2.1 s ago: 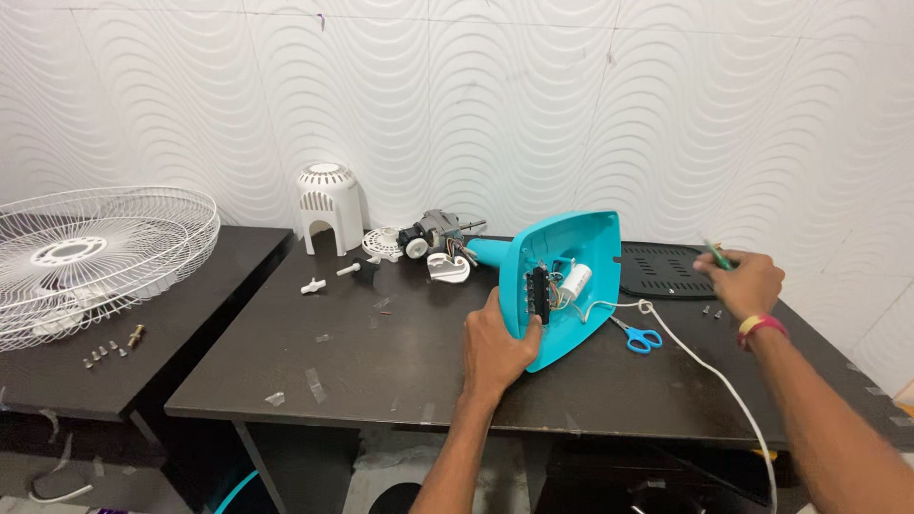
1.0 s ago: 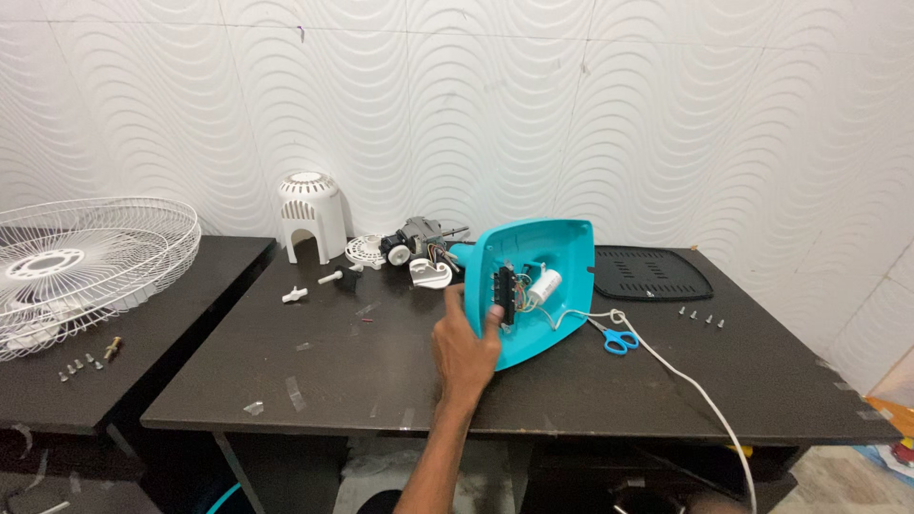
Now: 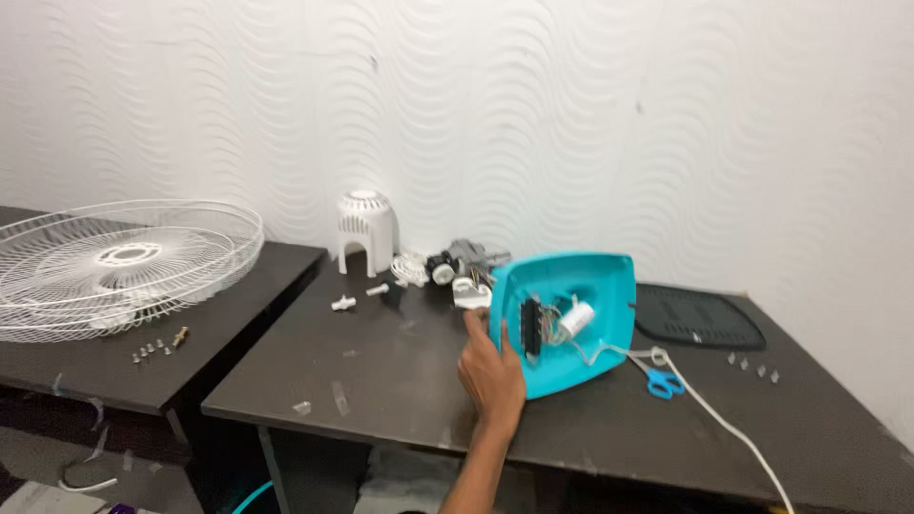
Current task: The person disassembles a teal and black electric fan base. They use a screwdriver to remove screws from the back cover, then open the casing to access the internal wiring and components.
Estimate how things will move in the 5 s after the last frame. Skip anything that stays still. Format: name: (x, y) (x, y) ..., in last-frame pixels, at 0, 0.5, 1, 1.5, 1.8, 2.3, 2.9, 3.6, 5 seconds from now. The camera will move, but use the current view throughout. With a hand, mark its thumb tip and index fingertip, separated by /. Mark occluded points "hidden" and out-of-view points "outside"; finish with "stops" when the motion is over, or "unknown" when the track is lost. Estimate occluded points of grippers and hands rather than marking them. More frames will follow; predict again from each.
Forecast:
teal fan base: (564, 320) (540, 292) stops
green screwdriver: hidden (608, 293) (586, 289) stops
left hand: (503, 311)/(486, 306) (530, 305)/(454, 272) (530, 308)/(477, 282) (526, 307)/(475, 283) (529, 308)/(477, 284) (525, 309)/(478, 290) (523, 309)/(476, 285) stops
right hand: (648, 385)/(623, 401) (597, 298)/(591, 293) (579, 291)/(573, 282) (581, 290)/(574, 280) (580, 291)/(572, 276) (589, 305)/(569, 269) (581, 296)/(577, 278) stops

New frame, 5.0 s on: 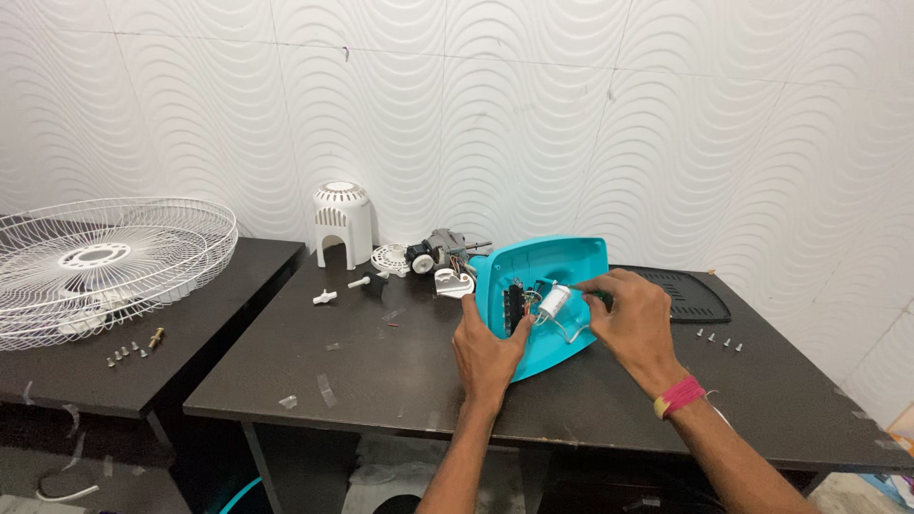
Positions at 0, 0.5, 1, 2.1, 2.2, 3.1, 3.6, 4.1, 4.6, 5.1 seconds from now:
green screwdriver: (588, 293) (589, 292) (586, 290) (579, 274) (578, 274) (591, 269) (592, 284) (710, 270) (695, 301) (688, 250)
right hand: (587, 298)/(582, 286) (588, 290)/(590, 288) (592, 284)/(591, 283) (561, 280)/(569, 282) (560, 280)/(571, 291) (561, 289)/(567, 280) (574, 293)/(575, 280) (685, 274)/(677, 272) (683, 314)/(687, 316) (662, 250)/(661, 250)

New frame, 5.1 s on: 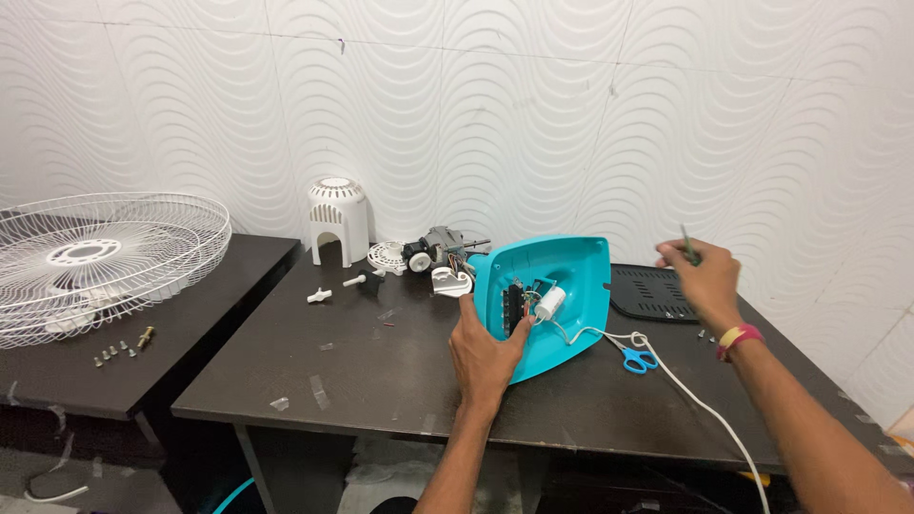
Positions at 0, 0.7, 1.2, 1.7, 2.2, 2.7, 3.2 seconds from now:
green screwdriver: (690, 250) (587, 287) (600, 354) (613, 351) (544, 325) (588, 317) (656, 354)
white cylindrical capacitor: (550, 303) (567, 296) (583, 349) (557, 358) (558, 360) (558, 361) (574, 363)
black push-button switch block: (511, 307) (511, 307) (511, 307) (511, 307) (516, 306) (537, 312) (631, 339)
left hand: (532, 320)/(482, 293) (530, 310)/(491, 299) (512, 304)/(490, 302) (501, 304)/(487, 299) (491, 301)/(497, 314) (490, 301)/(499, 323) (492, 302)/(499, 322)
right hand: (663, 250)/(662, 250) (547, 308)/(583, 280) (558, 355)/(579, 354) (584, 341)/(590, 341) (509, 324)/(534, 299) (548, 311)/(563, 292) (647, 335)/(640, 330)

